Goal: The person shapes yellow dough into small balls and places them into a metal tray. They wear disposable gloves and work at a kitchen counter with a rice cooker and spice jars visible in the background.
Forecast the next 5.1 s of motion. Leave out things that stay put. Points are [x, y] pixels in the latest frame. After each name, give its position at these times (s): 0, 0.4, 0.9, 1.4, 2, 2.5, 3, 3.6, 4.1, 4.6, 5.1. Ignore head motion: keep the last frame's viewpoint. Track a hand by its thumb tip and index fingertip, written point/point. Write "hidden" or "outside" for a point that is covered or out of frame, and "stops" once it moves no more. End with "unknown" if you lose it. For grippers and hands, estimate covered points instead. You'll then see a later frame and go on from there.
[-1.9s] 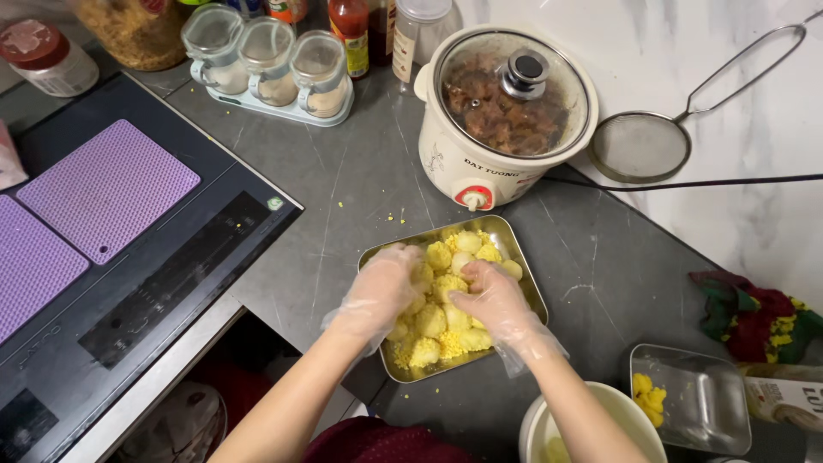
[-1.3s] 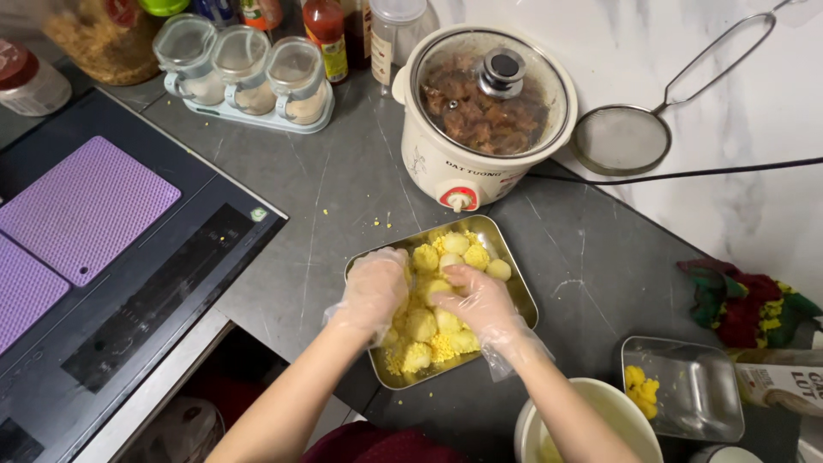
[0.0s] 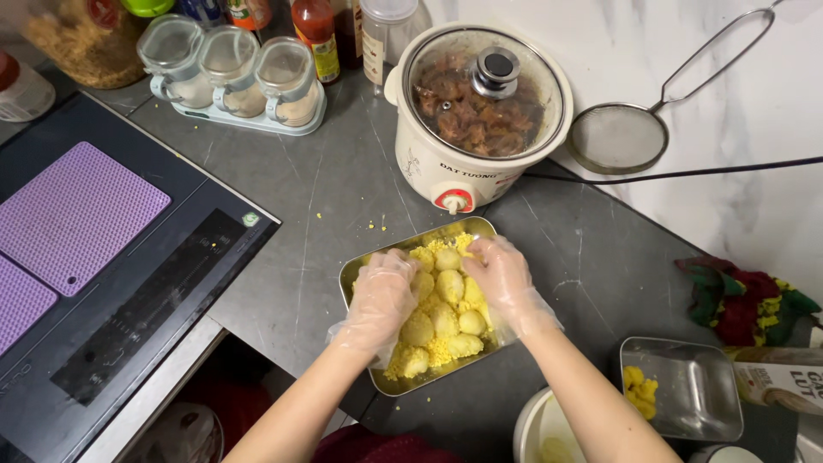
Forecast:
yellow dough ball: hidden hidden hidden hidden hidden [496, 317] [496, 317] [496, 322] [506, 299] stops
left hand: [415, 291]/[417, 274] [427, 289]/[425, 275] [430, 287]/[427, 274] [464, 293]/[442, 271] [447, 270]/[435, 258] [456, 290]/[451, 279] [454, 301]/[450, 293] [423, 289]/[427, 281] [411, 334]/[408, 322] [430, 344]/[426, 335] [426, 338]/[434, 322]
right hand: [461, 263]/[470, 252] [435, 262]/[445, 240] [460, 273]/[436, 251] [462, 273]/[455, 250] [461, 253]/[459, 237] [499, 290]/[490, 269] [499, 311]/[499, 287] [497, 310]/[494, 300] [449, 337]/[446, 298] [440, 323]/[447, 304] [456, 332]/[453, 320]

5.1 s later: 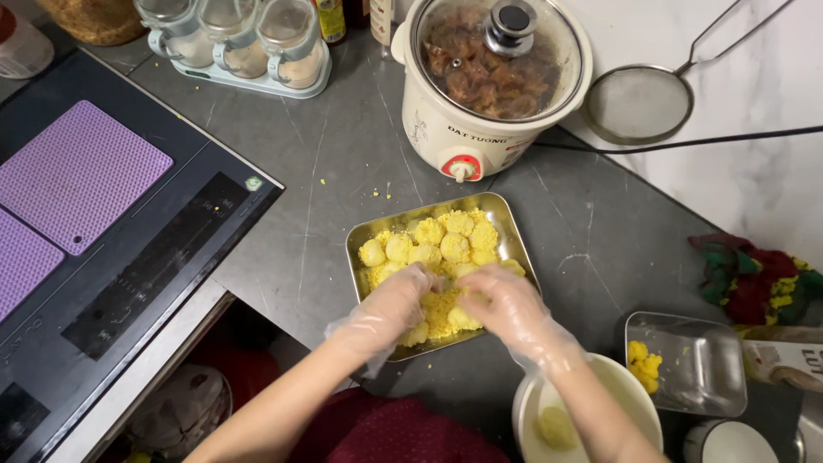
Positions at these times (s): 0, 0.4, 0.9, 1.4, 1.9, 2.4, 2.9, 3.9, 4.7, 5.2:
yellow dough ball: hidden hidden [477, 293] [462, 313] [496, 293] [498, 296] [490, 297] [493, 294] [501, 295] [501, 295]
left hand: [428, 306]/[437, 291] [447, 303]/[451, 287] [438, 285]/[440, 284] [437, 295]/[444, 272] [450, 302]/[448, 292] [443, 306]/[438, 294] [431, 302]/[425, 295] [398, 333]/[384, 328] [377, 329]/[384, 329] [386, 303]/[384, 294]
right hand: [459, 300]/[456, 288] [480, 282]/[486, 273] [469, 306]/[485, 282] [445, 332]/[463, 306] [478, 314]/[507, 288] [510, 293]/[513, 289] [474, 312]/[495, 291] [481, 309]/[487, 289] [445, 331]/[452, 304] [413, 339]/[422, 315]

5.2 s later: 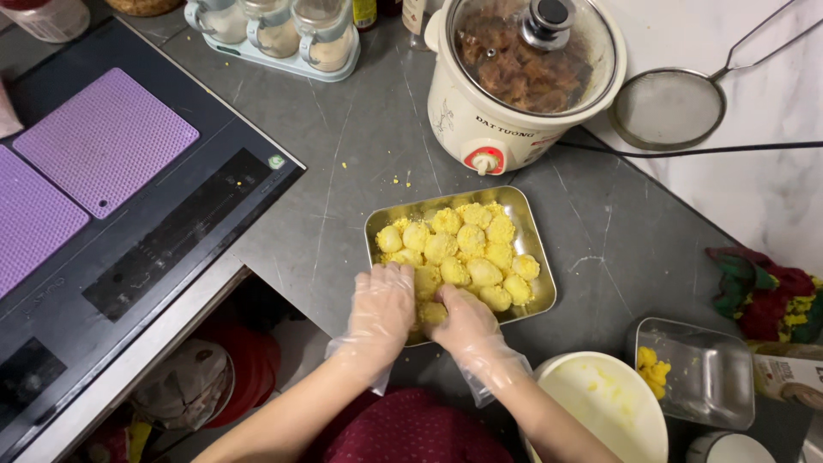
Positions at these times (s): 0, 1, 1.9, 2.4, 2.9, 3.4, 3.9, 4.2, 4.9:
left hand: [403, 288]/[401, 279] [386, 246]/[394, 244] [388, 235]/[388, 219] [376, 241]/[384, 242] [379, 259]/[379, 248] [376, 232]/[384, 229] [373, 238]/[377, 234] [383, 238]/[382, 230] [393, 291]/[395, 291]
right hand: [426, 326]/[436, 303] [429, 259]/[425, 253] [415, 237]/[416, 218] [421, 231]/[416, 218] [422, 248]/[424, 230] [415, 240]/[412, 220] [408, 234]/[412, 217] [415, 270]/[410, 237] [426, 291]/[424, 274]

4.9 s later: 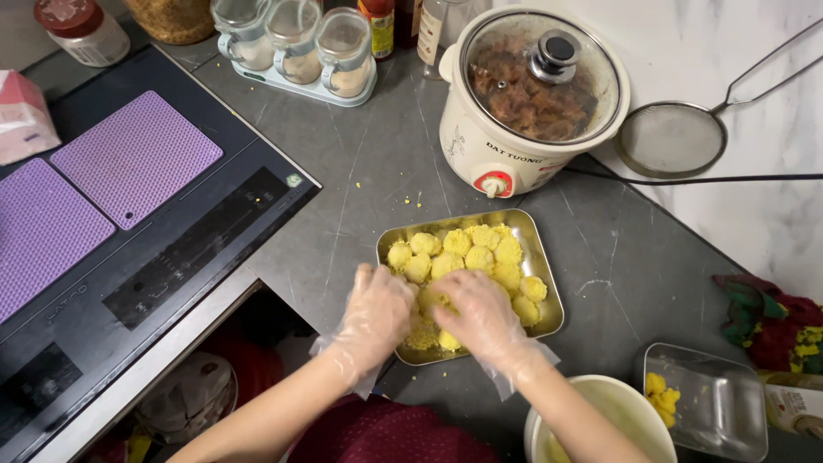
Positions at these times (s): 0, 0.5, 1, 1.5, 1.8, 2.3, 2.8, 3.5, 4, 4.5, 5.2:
yellow dough ball: hidden [454, 295] [464, 300] [472, 296] [469, 297] [490, 289] [478, 300] [474, 304] [441, 310] [432, 328] hidden
yellow dough ball: hidden [419, 301] [416, 286] [425, 290] [430, 291] [440, 302] [437, 304] [426, 296] hidden hidden hidden
left hand: [401, 308]/[403, 308] [423, 320]/[421, 303] [413, 300]/[415, 297] [422, 303]/[423, 300] [432, 309]/[427, 306] [446, 322]/[448, 290] [441, 322]/[445, 300] [431, 308]/[422, 299] [409, 305]/[412, 287] [395, 297]/[406, 296] [449, 298]/[450, 292]
right hand: [434, 308]/[433, 291] [443, 309]/[450, 279] [459, 312]/[470, 285] [471, 309]/[484, 284] [468, 309]/[482, 286] [488, 299]/[502, 279] [473, 303]/[488, 283] [472, 306]/[487, 289] [420, 325]/[431, 307] [476, 321]/[479, 322] [443, 313]/[448, 307]

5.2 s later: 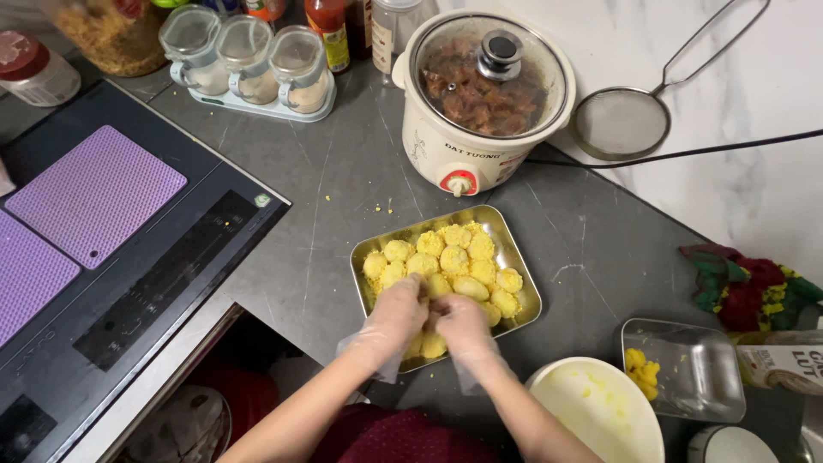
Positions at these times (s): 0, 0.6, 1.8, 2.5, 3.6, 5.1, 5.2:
yellow dough ball: hidden hidden [432, 266] [431, 268] [420, 279] [455, 275] [456, 278]
left hand: [425, 302]/[426, 297] [425, 276]/[434, 267] [425, 246]/[438, 246] [435, 281]/[435, 258] [432, 268]/[428, 257] [448, 267]/[447, 271] [446, 259]/[452, 270]
right hand: [420, 318]/[425, 311] [431, 311]/[441, 272] [463, 256]/[459, 251] [437, 272]/[450, 255] [453, 259]/[458, 249] [452, 274]/[457, 266] [452, 275]/[464, 270]

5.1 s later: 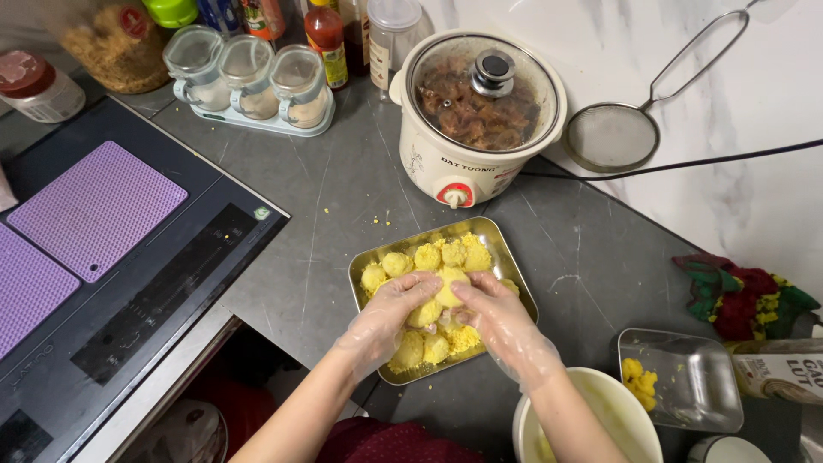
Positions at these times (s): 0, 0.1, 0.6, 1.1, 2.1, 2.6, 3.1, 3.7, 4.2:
left hand: [443, 279]/[442, 283] [441, 271]/[447, 282] [417, 293]/[425, 274] [425, 259]/[431, 253] [434, 270]/[440, 255] [450, 282]/[452, 271] [468, 319]/[475, 303] [463, 272]/[464, 261] [469, 273]/[469, 251]
right hand: [446, 286]/[452, 278] [447, 287]/[459, 282] [455, 261]/[460, 257] [450, 269]/[453, 245] [465, 266]/[476, 250] [470, 258]/[471, 247] [481, 273]/[490, 253] [482, 262]/[479, 248] [487, 258]/[480, 246]

